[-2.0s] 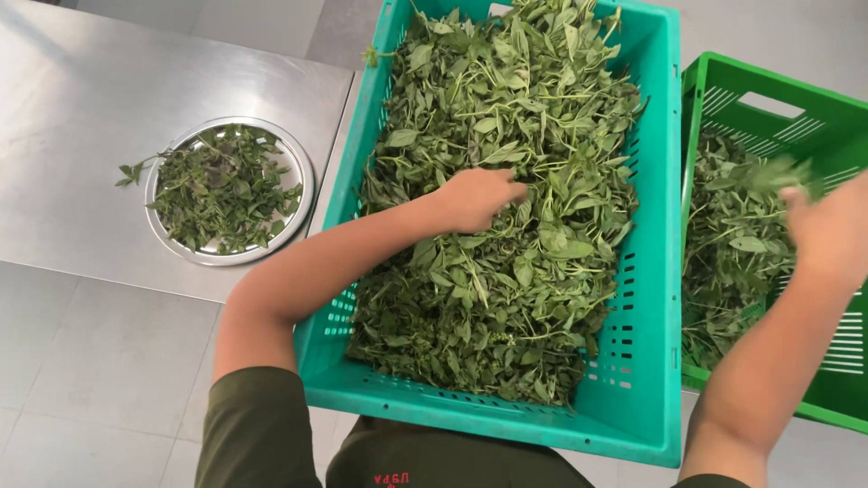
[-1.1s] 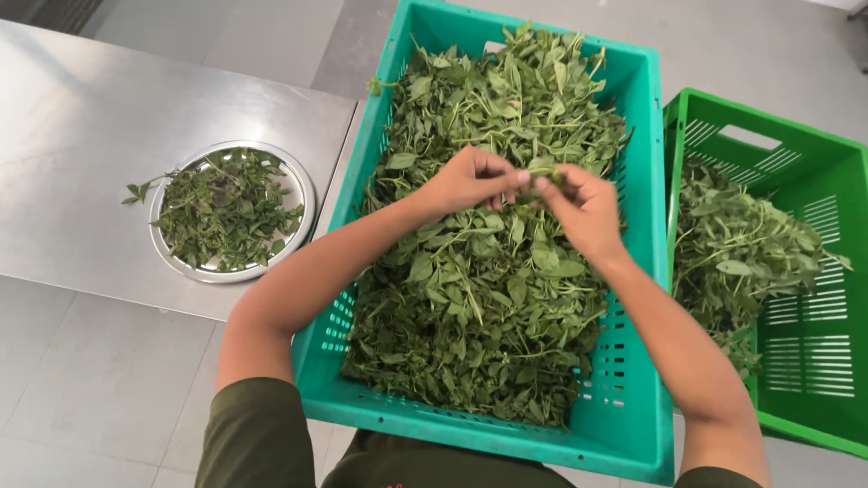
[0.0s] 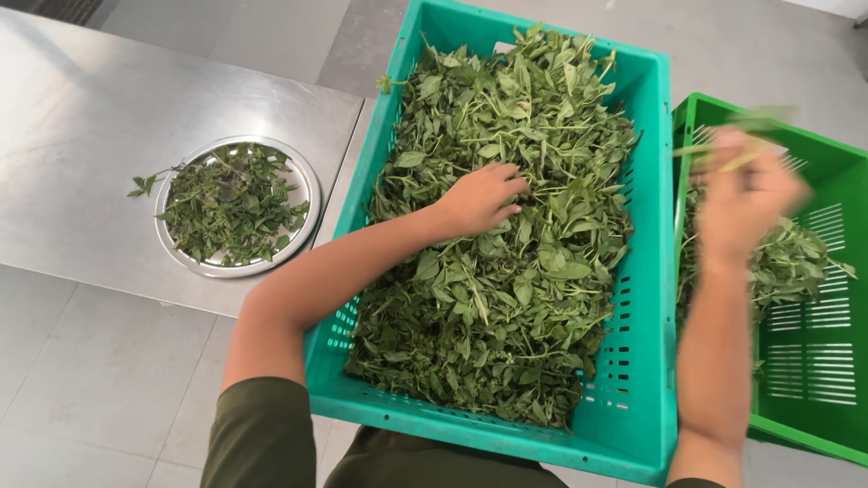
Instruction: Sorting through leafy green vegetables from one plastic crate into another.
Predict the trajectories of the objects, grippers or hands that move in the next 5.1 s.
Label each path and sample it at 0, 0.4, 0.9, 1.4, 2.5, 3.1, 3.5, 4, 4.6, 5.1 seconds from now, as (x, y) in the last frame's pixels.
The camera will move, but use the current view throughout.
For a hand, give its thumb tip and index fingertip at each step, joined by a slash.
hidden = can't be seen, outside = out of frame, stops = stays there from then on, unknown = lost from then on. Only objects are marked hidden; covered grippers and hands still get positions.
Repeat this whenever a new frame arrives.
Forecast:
leafy green sprig: hidden hidden hidden hidden hidden (561, 133) (551, 166) (542, 180) (601, 178) (577, 171)
left hand: (521, 212)/(525, 195) (523, 208)/(522, 201) (521, 221)/(518, 218) (501, 199)/(498, 184) (462, 140)/(467, 89) (489, 135)/(502, 103) (541, 188)/(536, 173) (536, 195)/(527, 187) (529, 279)/(526, 267) (541, 194)/(541, 202)
right hand: (718, 141)/(709, 142) (636, 213)/(652, 182) (530, 217)/(529, 189) (554, 224)/(576, 192) (556, 223)/(578, 177) (576, 136)/(578, 131) (561, 178)/(559, 177) (546, 196)/(546, 199) (631, 154)/(620, 151) (627, 146)/(606, 139)

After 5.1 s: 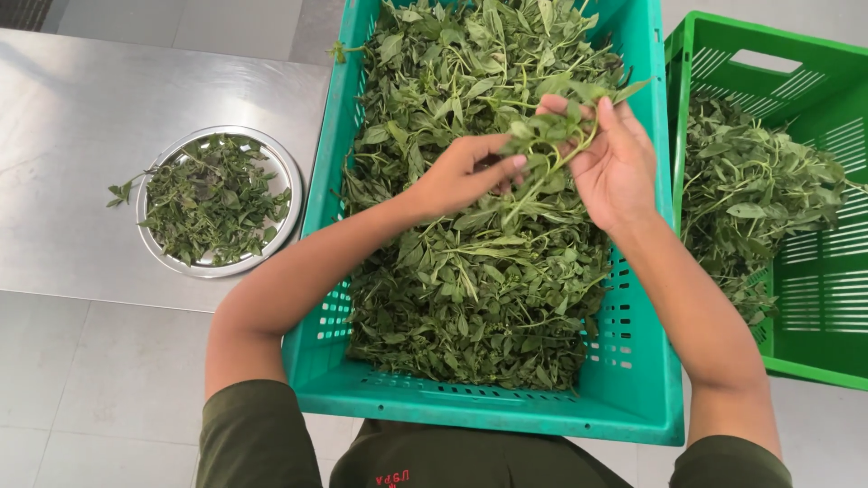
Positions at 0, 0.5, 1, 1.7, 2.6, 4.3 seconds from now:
leafy green sprig: (559, 133) (840, 93) hidden hidden hidden hidden
long-stemmed leafy sprig: hidden (531, 109) (520, 103) (557, 96) (557, 97) (779, 126)
leafy green sprig: hidden hidden hidden (500, 91) (432, 98) (470, 144)
left hand: (522, 163)/(524, 171) (491, 103)/(488, 118) (478, 94)/(475, 98) (497, 109)/(501, 103) (396, 49)/(403, 54) (447, 62)/(501, 80)
right hand: (611, 98)/(587, 92) (862, 96)/(853, 91) (542, 113)/(545, 91) (600, 95)/(593, 93) (653, 75)/(638, 76) (813, 130)/(821, 125)

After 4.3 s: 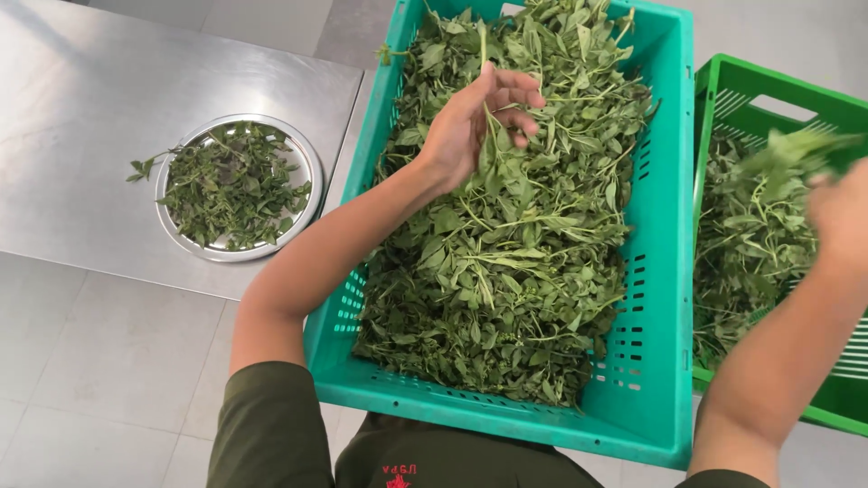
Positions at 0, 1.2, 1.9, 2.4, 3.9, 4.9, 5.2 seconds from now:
leafy green sprig: (496, 146) (764, 206) hidden hidden hidden hidden hidden
leafy green sprig: hidden hidden (560, 186) (563, 243) (544, 112) (526, 206) (581, 217)
left hand: (482, 66)/(532, 88) (500, 212)/(482, 187) (543, 179)/(538, 172) (538, 250)/(535, 249) (516, 119)/(510, 73) (536, 180)/(520, 170) (511, 224)/(508, 229)
right hand: (821, 162)/(829, 158) (744, 199)/(791, 204) (562, 189)/(558, 177) (556, 261)/(571, 261) (565, 152)/(555, 176) (535, 191)/(546, 197) (571, 177)/(579, 194)

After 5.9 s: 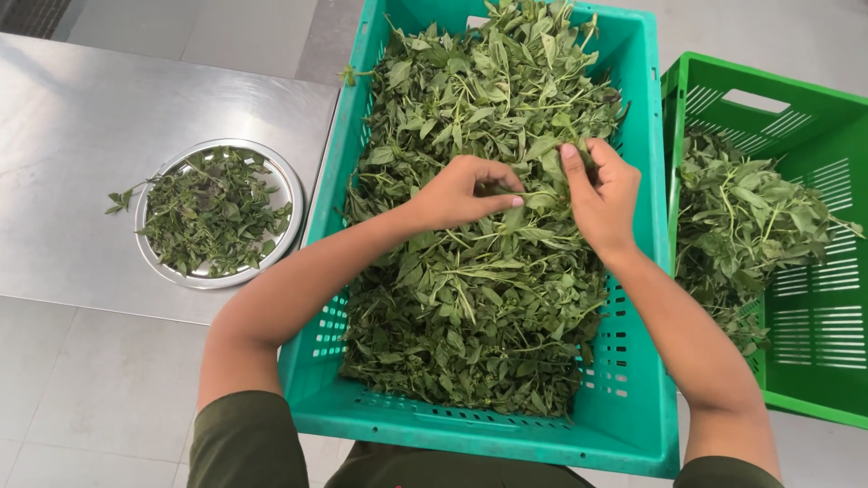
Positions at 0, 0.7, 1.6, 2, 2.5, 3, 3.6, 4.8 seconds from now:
leafy green sprig: hidden hidden (518, 164) (526, 171) (542, 168) (519, 203) (772, 192) hidden
left hand: (520, 202)/(521, 188) (477, 134)/(461, 133) (500, 139)/(504, 150) (502, 168)/(510, 141) (506, 172)/(511, 160) (499, 198)/(504, 185) (498, 207)/(501, 196) (514, 169)/(511, 139)
right hand: (566, 145)/(566, 155) (826, 149)/(819, 147) (519, 196)/(506, 187) (542, 181)/(518, 199) (538, 174)/(530, 172) (538, 209)/(526, 206) (763, 198)/(806, 180) (552, 149)/(539, 154)

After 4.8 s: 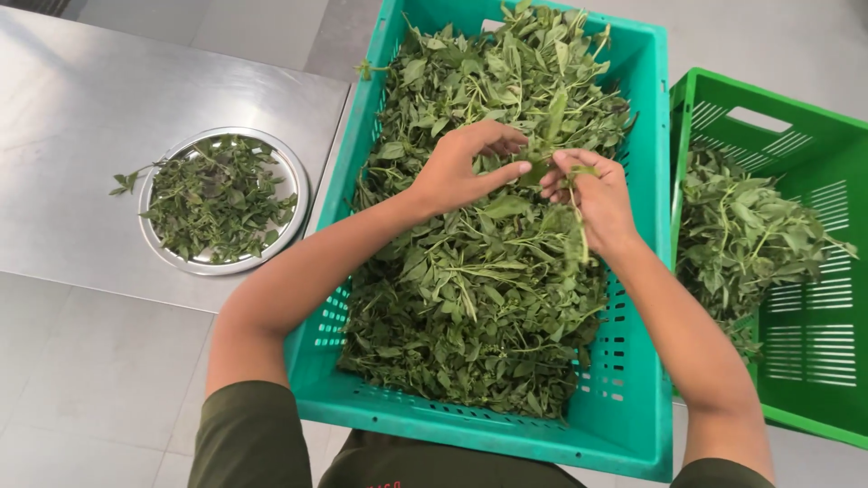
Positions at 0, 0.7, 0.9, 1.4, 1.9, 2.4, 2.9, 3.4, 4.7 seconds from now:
long-stemmed leafy sprig: (560, 165) (592, 180) (619, 166) (727, 189) hidden hidden hidden hidden hidden
small leafy green sprig: hidden hidden hidden hidden (525, 142) (563, 157) (536, 184) (531, 216) (528, 196)
left hand: (526, 172)/(524, 142) (472, 304)/(507, 302) (483, 283)/(517, 265) (460, 184)/(466, 179) (491, 157)/(491, 145) (531, 195)/(522, 169) (527, 187)/(536, 161) (519, 209)/(522, 218) (514, 200)/(507, 190)
right hand: (563, 154)/(550, 159) (586, 164)/(574, 173) (643, 134)/(636, 141) (715, 194)/(743, 172) (553, 155)/(562, 144) (552, 155)/(545, 142) (532, 196)/(534, 186) (526, 234)/(525, 228) (524, 211)/(525, 168)

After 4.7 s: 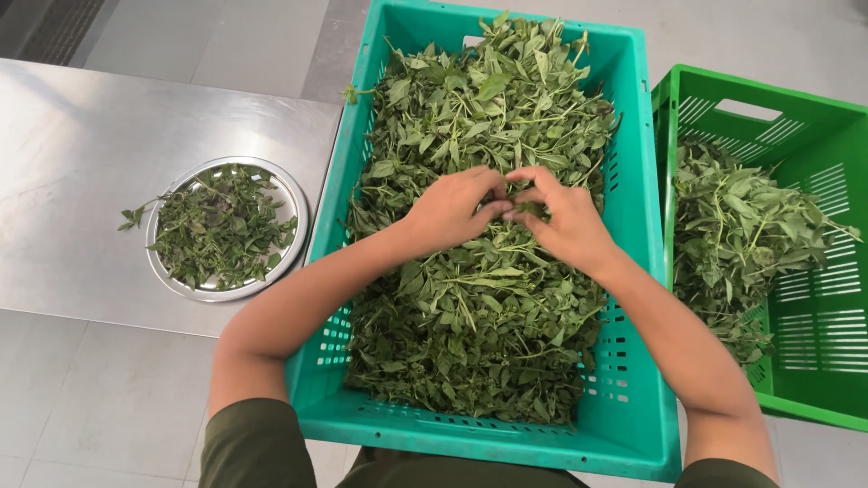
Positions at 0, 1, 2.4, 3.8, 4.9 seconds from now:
leafy green sprig: hidden hidden (514, 180) (573, 272) (528, 190)
left hand: (504, 206)/(496, 196) (492, 227)/(478, 213) (490, 154)/(505, 149) (489, 265)/(475, 274) (509, 177)/(504, 172)

